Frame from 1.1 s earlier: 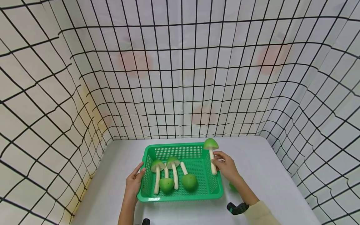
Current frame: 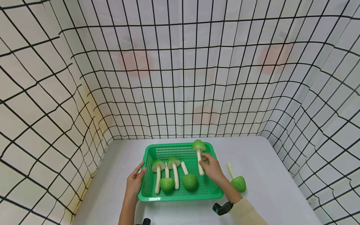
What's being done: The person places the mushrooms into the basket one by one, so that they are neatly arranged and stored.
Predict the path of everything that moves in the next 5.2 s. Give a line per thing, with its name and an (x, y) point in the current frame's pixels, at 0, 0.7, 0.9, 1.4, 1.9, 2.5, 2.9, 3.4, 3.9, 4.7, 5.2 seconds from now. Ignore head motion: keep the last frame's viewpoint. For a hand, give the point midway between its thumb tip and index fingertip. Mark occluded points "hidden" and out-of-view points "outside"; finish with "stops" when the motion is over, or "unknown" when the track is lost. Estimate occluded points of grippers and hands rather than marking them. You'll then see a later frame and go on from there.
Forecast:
green-capped mushroom with white stem: (199, 153) (195, 159) (195, 160) (193, 164) (193, 167) (193, 167) (193, 167) (195, 167) stops
right hand: (202, 157) (199, 163) (199, 164) (197, 167) (197, 167) (196, 169) (196, 169) (197, 167) (200, 163) (218, 154) (227, 155)

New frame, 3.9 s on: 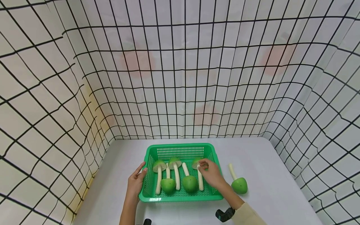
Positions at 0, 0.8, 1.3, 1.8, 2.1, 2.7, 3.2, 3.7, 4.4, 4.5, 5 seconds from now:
right hand: (201, 164) (219, 155) (228, 156) (235, 158) (238, 159) (240, 162) (238, 163) (237, 168) (238, 173) stops

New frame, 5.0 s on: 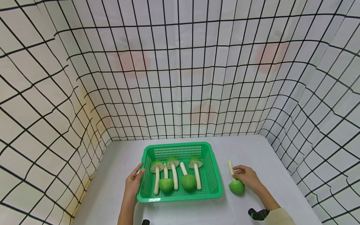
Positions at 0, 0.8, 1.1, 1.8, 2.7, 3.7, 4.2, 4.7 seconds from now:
green-capped mushroom with white stem: (236, 182) (236, 181) (236, 177) (224, 166) (207, 171) (198, 176) (199, 176) (201, 177)
right hand: (235, 172) (236, 169) (236, 165) (225, 153) (209, 157) (203, 162) stops

